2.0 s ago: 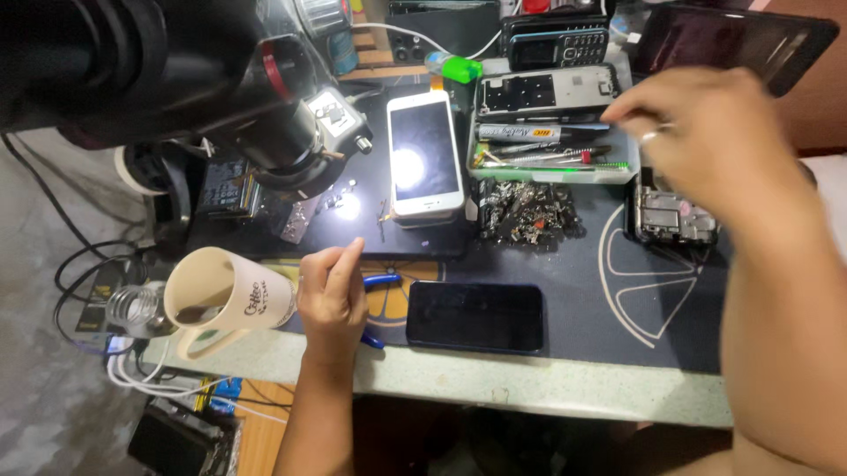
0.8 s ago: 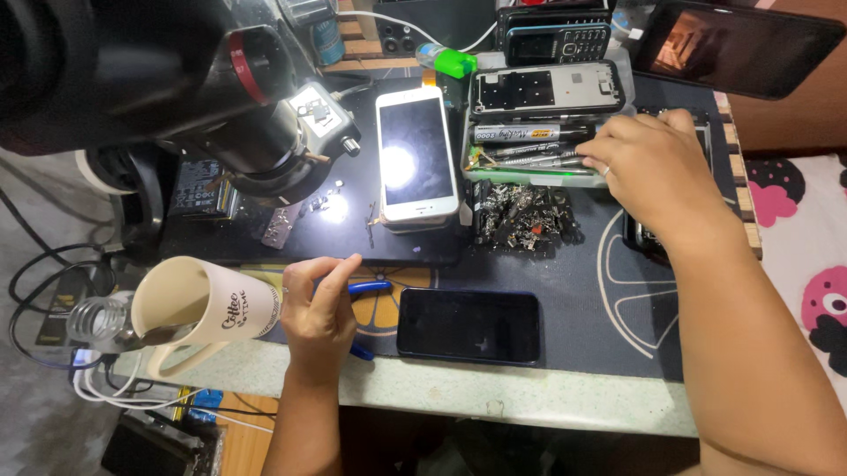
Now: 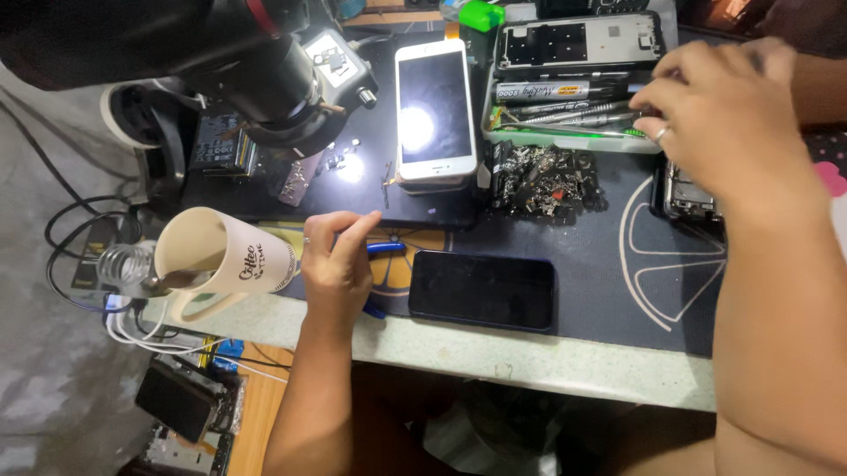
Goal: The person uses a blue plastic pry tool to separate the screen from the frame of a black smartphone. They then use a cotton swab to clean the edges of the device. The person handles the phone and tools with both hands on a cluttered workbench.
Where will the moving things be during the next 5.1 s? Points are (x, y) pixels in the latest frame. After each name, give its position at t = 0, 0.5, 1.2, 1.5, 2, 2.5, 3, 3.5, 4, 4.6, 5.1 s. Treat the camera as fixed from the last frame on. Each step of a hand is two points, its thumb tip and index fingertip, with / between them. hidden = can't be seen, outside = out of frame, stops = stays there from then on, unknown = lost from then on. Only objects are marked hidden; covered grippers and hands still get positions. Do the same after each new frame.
blue smartphone with black screen: (482, 290) (482, 290) (482, 290) (482, 290) (482, 290) (465, 276) (484, 252) (490, 249) (494, 257) (460, 274) (481, 265)
silver precision screwdriver with red cap: (589, 118) (596, 119) (536, 186) (497, 234) (493, 241) (441, 257) stops
metal SIM ejector pin: hidden hidden hidden hidden hidden hidden (368, 204) (407, 237) (444, 270) (413, 241) (386, 217)
left hand: (361, 231)/(375, 213) (365, 231)/(380, 213) (359, 223)/(363, 210) (364, 217)/(363, 207) (361, 211)/(358, 200) (369, 211)/(365, 205) (365, 207)/(354, 204) (381, 218)/(380, 209) (432, 266)/(437, 260) (395, 236)/(396, 233) (373, 228)/(364, 219)
right hand: (641, 124)/(648, 115) (645, 114)/(651, 114) (641, 230)/(562, 173) (570, 262)/(522, 225) (527, 272)/(520, 246) (485, 313)/(492, 238) (518, 270)/(506, 241) (521, 270)/(513, 240) (515, 268)/(511, 231) (519, 313)/(483, 265) (509, 281)/(501, 258)

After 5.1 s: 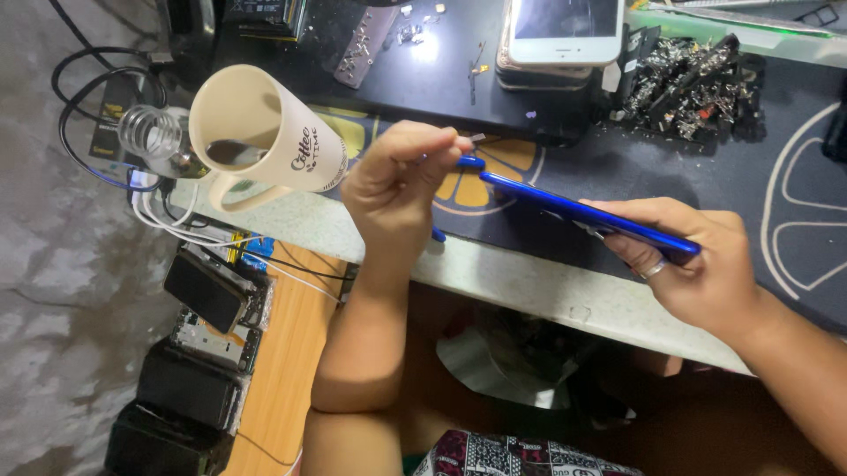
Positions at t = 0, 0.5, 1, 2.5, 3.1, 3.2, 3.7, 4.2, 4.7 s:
metal SIM ejector pin: (478, 138) (491, 186) hidden hidden hidden hidden (508, 200) stops
left hand: (456, 151)/(448, 137) (484, 185)/(475, 176) (497, 181)/(495, 163) (500, 180)/(493, 171) (499, 172)/(488, 164) (499, 172)/(491, 164) (506, 174)/(504, 169) (515, 177)/(506, 169) (518, 174)/(507, 168)
right hand: (607, 239)/(603, 208) (595, 243)/(591, 211) (594, 246)/(583, 205) (606, 249)/(597, 214) (603, 250)/(589, 212) stops

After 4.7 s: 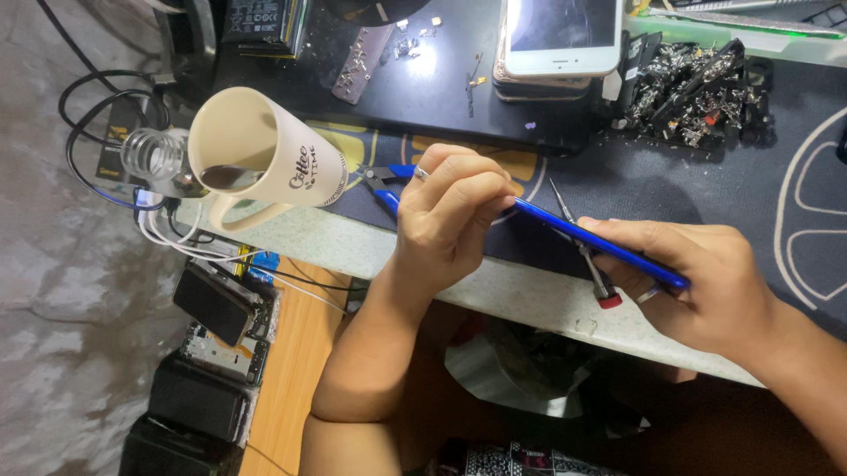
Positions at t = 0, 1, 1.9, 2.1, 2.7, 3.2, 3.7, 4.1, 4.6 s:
blue smartphone with black screen: (593, 242) (582, 231) (594, 236) (595, 233) (628, 233) (615, 204) (637, 218) (650, 228) (687, 222)
metal SIM ejector pin: (506, 216) hidden (411, 104) stops
SIM card tray: hidden hidden (518, 226) (521, 221) (530, 206) (548, 206) (562, 206) (560, 202) (433, 88)
left hand: (516, 188)/(505, 183) (430, 122)/(429, 96) (504, 215)/(512, 193) (505, 215)/(509, 196) (514, 218)/(498, 189) (505, 184)/(523, 176) (543, 190)/(535, 203) (530, 197)/(531, 207) (425, 91)/(415, 92)
right hand: (603, 264)/(589, 222) (603, 262)/(599, 230) (634, 262)/(615, 225) (638, 263)/(614, 226) (701, 280)/(658, 235) (616, 349)/(640, 236) (615, 300)/(671, 172) (623, 295)/(682, 166) (640, 276)/(719, 132)

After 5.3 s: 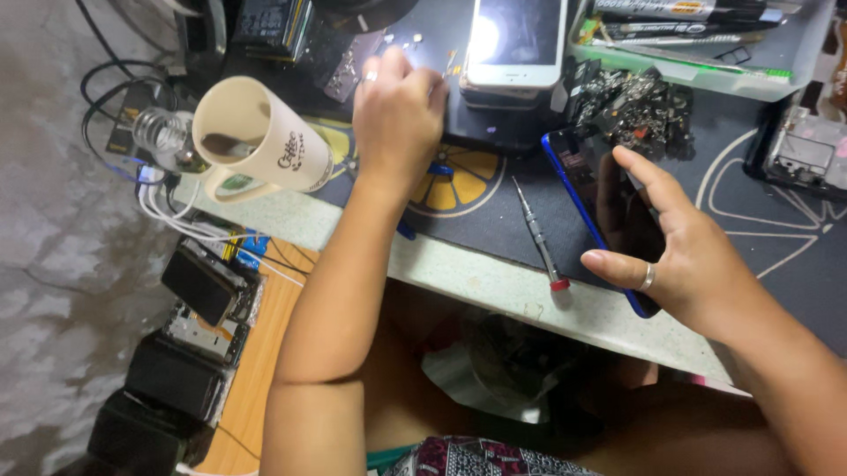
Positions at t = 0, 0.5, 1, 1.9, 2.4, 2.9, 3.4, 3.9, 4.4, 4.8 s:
blue smartphone with black screen: (609, 218) (615, 218) (598, 216) (587, 224) (582, 218) (572, 207) (596, 183) (628, 184) (639, 181) (642, 186)
left hand: (445, 86)/(436, 88) (389, 128)/(409, 108) (386, 129)/(399, 92) (526, 179)/(527, 144) (523, 180)/(524, 146) (515, 179)/(517, 143) (553, 204)/(564, 156) (610, 214)/(649, 175) (614, 212)/(650, 181) (618, 210)/(642, 166)
right hand: (583, 268)/(623, 154) (585, 271)/(619, 150) (575, 272)/(602, 155) (570, 277)/(592, 164) (558, 282)/(601, 154) (545, 278)/(606, 147) (550, 258)/(638, 129) (625, 217)/(648, 143) (629, 214)/(649, 145) (620, 215)/(655, 148)

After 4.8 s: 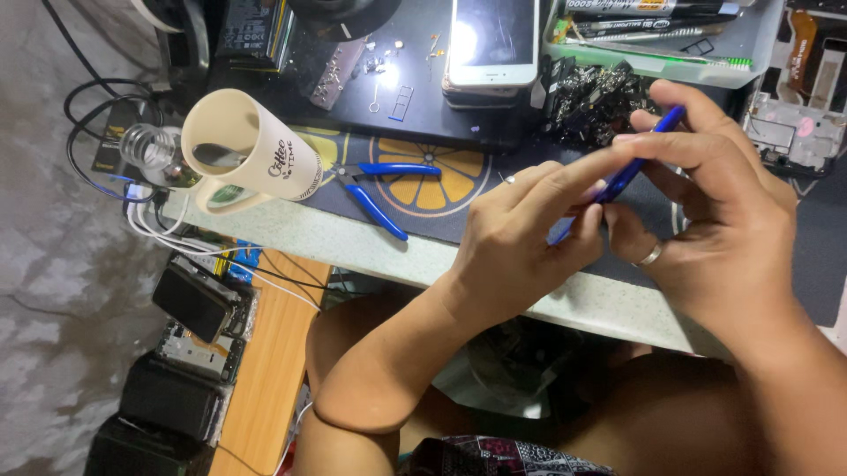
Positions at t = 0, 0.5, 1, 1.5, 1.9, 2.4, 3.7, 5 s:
blue smartphone with black screen: (618, 176) (630, 172) (627, 172) (630, 184) (632, 169) (620, 178) (584, 148) (558, 142)
silver precision screwdriver with red cap: (521, 233) (521, 233) (521, 233) (521, 233) (521, 233) (512, 266) (398, 162) (398, 162)
left hand: (597, 200)/(617, 156) (593, 203)/(621, 159) (598, 207)/(623, 157) (590, 229)/(609, 192) (534, 234)/(546, 211) (489, 263)/(493, 254) (572, 161)/(568, 147) (542, 172)/(536, 159)
right hand: (600, 205)/(628, 138) (601, 205)/(632, 139) (602, 211)/(634, 138) (574, 224)/(612, 151) (593, 206)/(661, 125) (602, 198)/(673, 128) (594, 151)/(619, 93) (547, 163)/(574, 107)

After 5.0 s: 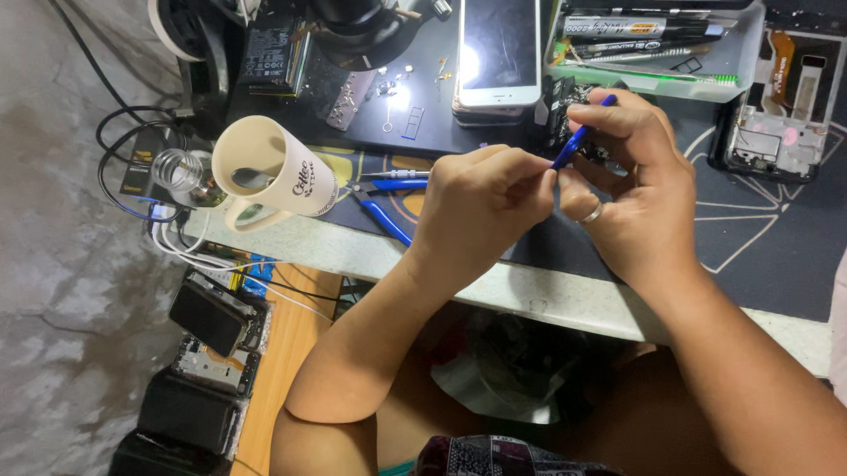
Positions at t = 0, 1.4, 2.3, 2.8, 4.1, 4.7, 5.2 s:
blue smartphone with black screen: (566, 152) (558, 151) (561, 156) (567, 159) (549, 161) (571, 200) (583, 198)
left hand: (553, 180)/(546, 168) (542, 190)/(538, 167) (541, 208)/(545, 156) (529, 213)/(546, 166) (528, 242)/(525, 175) (524, 288)/(543, 212) (541, 272)/(564, 200)
right hand: (556, 171)/(580, 120) (545, 196)/(579, 110) (538, 218)/(623, 93) (536, 223)/(627, 103) (519, 247)/(574, 132) (531, 282)/(578, 184) (544, 270)/(579, 181)

